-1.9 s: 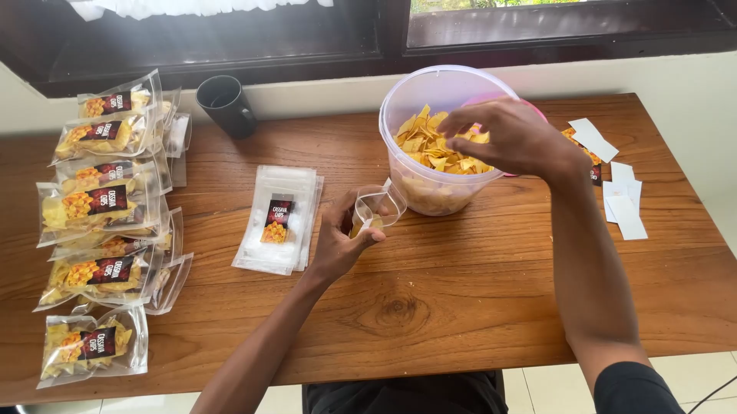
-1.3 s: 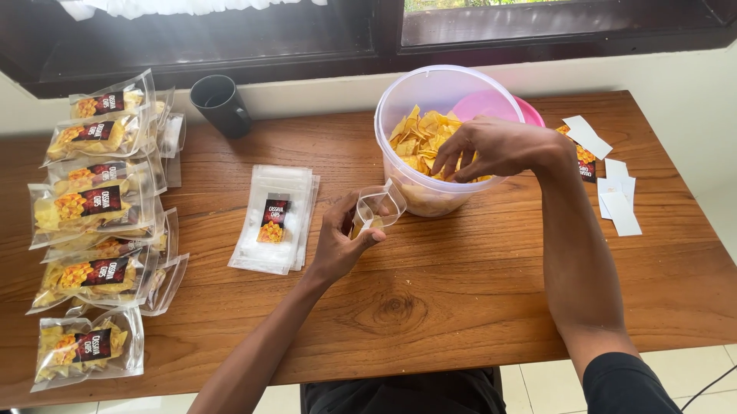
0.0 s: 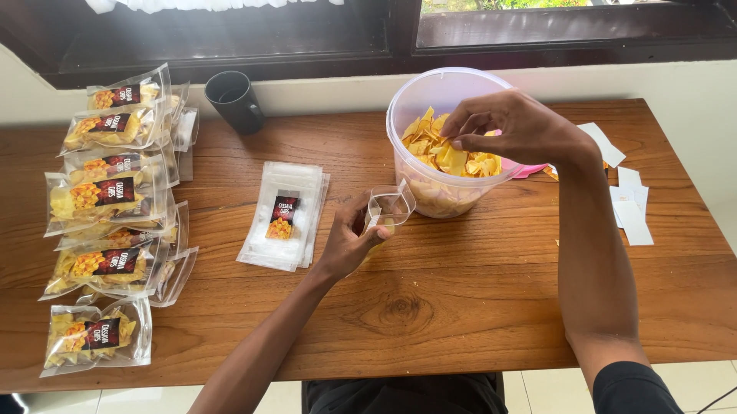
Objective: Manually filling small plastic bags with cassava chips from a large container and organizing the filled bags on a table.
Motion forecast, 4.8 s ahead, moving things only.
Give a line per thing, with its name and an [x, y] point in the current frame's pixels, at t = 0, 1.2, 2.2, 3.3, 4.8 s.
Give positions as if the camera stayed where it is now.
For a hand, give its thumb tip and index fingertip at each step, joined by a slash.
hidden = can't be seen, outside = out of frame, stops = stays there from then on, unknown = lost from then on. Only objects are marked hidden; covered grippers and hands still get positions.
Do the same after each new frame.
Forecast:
clear labelled bag with cassava chips: [383, 219] [379, 241] [387, 240] [386, 239] [380, 239]
pinch of yellow cassava chips: [454, 154] [388, 229] hidden hidden hidden
left hand: [392, 230]/[396, 191] [382, 239]/[407, 219] [388, 240]/[411, 214] [390, 235]/[411, 206] [388, 233]/[413, 206]
right hand: [455, 143]/[446, 140] [394, 219]/[376, 205] [442, 141]/[439, 134] [445, 201]/[427, 186] [441, 138]/[431, 130]

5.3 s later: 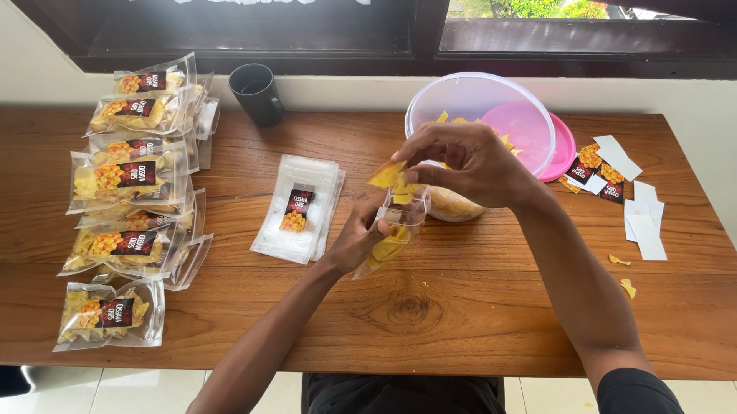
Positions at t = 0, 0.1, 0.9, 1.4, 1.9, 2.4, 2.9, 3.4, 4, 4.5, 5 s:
pinch of yellow cassava chips: [394, 178] [393, 184] [396, 201] [401, 202] [400, 216] [398, 215] hidden hidden hidden hidden hidden
left hand: [389, 218]/[423, 202] [388, 222]/[419, 208] [388, 214]/[414, 215] [393, 223]/[417, 215] [396, 222]/[422, 208] [395, 225]/[421, 209] [409, 233]/[429, 207] [398, 222]/[422, 202] [390, 220]/[419, 199] stops
right hand: [408, 178]/[396, 157] [407, 184]/[395, 166] [411, 203]/[409, 199] [416, 201]/[418, 195] [414, 209]/[408, 210] [425, 211]/[419, 222] [428, 242]/[410, 235] [466, 146]/[455, 142] [452, 191]/[433, 166] [455, 197]/[452, 192] [457, 169]/[448, 168]

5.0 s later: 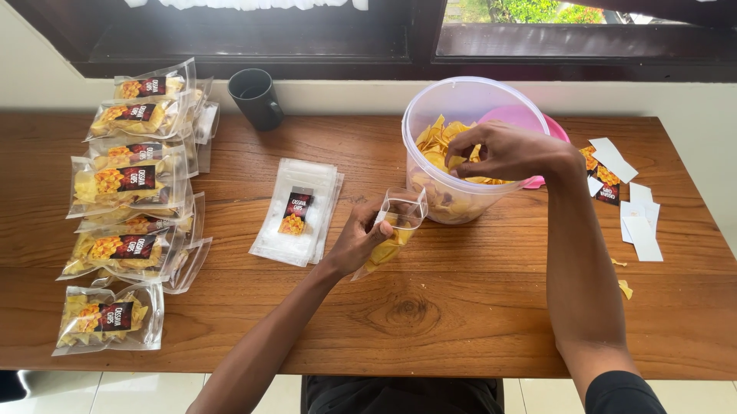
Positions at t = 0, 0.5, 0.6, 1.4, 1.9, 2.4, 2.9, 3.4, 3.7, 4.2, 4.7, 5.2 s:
pinch of yellow cassava chips: hidden [444, 140] [434, 171] [400, 224] hidden hidden hidden hidden hidden hidden hidden hidden
pinch of yellow cassava chips: hidden hidden hidden hidden hidden hidden hidden hidden hidden hidden [422, 185] [403, 203]
left hand: [393, 224]/[420, 201] [392, 224]/[417, 206] [394, 228]/[415, 214] [391, 228]/[419, 209] [390, 230]/[417, 223] [396, 227]/[417, 218] [397, 225]/[417, 216] [398, 225]/[419, 214] [398, 228]/[418, 217] [395, 224]/[415, 217] [391, 231]/[421, 222] [377, 214]/[423, 218]
right hand: [455, 174]/[446, 173] [453, 138]/[443, 131] [446, 166]/[438, 160] [415, 225]/[389, 221] [459, 146]/[452, 148] [473, 182]/[456, 166] [462, 183]/[442, 180] [453, 172]/[437, 170] [454, 173]/[434, 170] [453, 168]/[440, 169] [439, 189]/[430, 189] [413, 205]/[415, 203]

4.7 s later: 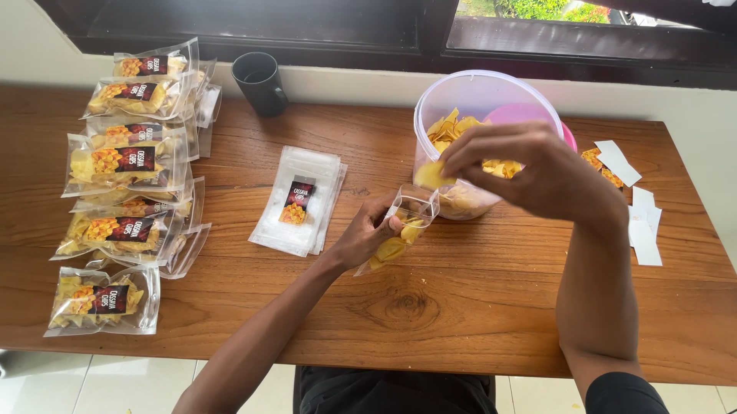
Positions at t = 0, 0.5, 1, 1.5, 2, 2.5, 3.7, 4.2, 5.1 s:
clear labelled bag with cassava chips: [398, 232] [395, 237] [394, 238] [392, 235] [390, 238] [387, 247] [386, 229] [393, 221] [399, 249]
pinch of yellow cassava chips: [433, 175] [411, 193] [403, 202] [398, 206] [395, 209] hidden hidden hidden hidden
left hand: [398, 221]/[426, 214] [383, 204]/[429, 210] [380, 189]/[435, 223] [379, 192]/[429, 200] [374, 192]/[428, 198] [380, 191]/[418, 194] [395, 200]/[412, 187] [394, 195]/[399, 194] [387, 206]/[415, 223]
right hand: [451, 179]/[441, 179] [422, 195]/[423, 193] [417, 200]/[403, 197] [423, 216]/[406, 216] [418, 218]/[405, 211] [412, 235]/[398, 217] [409, 202]/[406, 180] [410, 187]/[418, 186] [423, 223]/[439, 235]

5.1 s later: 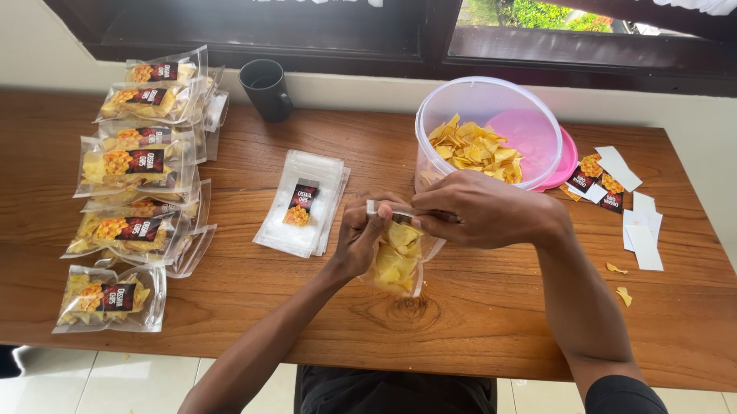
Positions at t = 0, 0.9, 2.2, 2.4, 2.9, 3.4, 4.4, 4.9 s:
clear labelled bag with cassava chips: [398, 250] [401, 246] [374, 254] [375, 259] [376, 273] [391, 247] [403, 177] [359, 171]
left hand: [387, 207]/[414, 224] [370, 203]/[397, 212] [393, 212]/[401, 215] [403, 216]/[407, 220] [404, 219]/[412, 224] [394, 195]/[391, 200] [392, 204]/[374, 171] [353, 191]/[350, 203]
right hand: [422, 224]/[438, 236] [421, 208]/[429, 214] [397, 211]/[378, 190] [397, 220]/[386, 211] [395, 251]/[396, 247] [418, 217]/[394, 186] [435, 142]/[442, 137] [450, 131]/[440, 104]

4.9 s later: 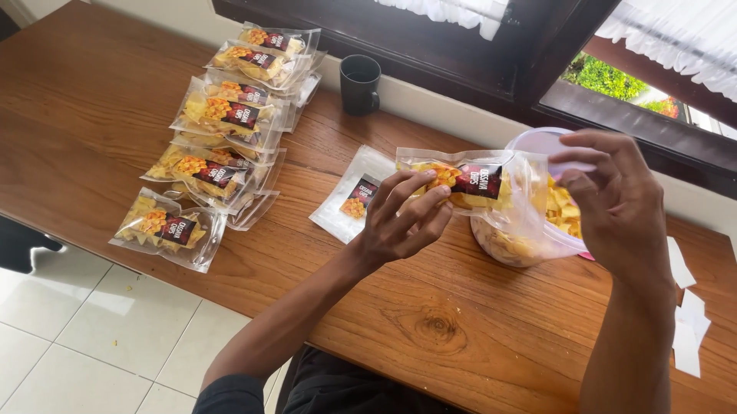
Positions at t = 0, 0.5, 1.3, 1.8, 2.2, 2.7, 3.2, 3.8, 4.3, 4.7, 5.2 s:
clear labelled bag with cassava chips: [466, 182] [454, 197] [218, 145] [209, 146] [247, 87] [219, 123] [223, 147] stops
empty clear labelled bag: [358, 195] [358, 195] [358, 195] [358, 195] [358, 195] [358, 195] [358, 195] [358, 195] [358, 195] [387, 197] [455, 188]
left hand: [449, 198]/[447, 209] [411, 233]/[411, 231] [194, 214]/[166, 201] [202, 215]/[185, 207] [200, 215]/[186, 209] [201, 213]/[187, 208] [200, 211]/[190, 208] [197, 213]/[182, 206] [342, 225]/[334, 203] [396, 175]/[397, 141] [471, 183]/[486, 167]
right hand: [567, 171]/[567, 143] [486, 202]/[476, 166] [248, 151]/[242, 130] [205, 187]/[198, 134] [238, 114]/[241, 90] [231, 156]/[214, 119] [197, 173]/[197, 155] [218, 175]/[210, 144] [394, 189]/[408, 162] [413, 172]/[419, 172] [483, 196]/[472, 193]

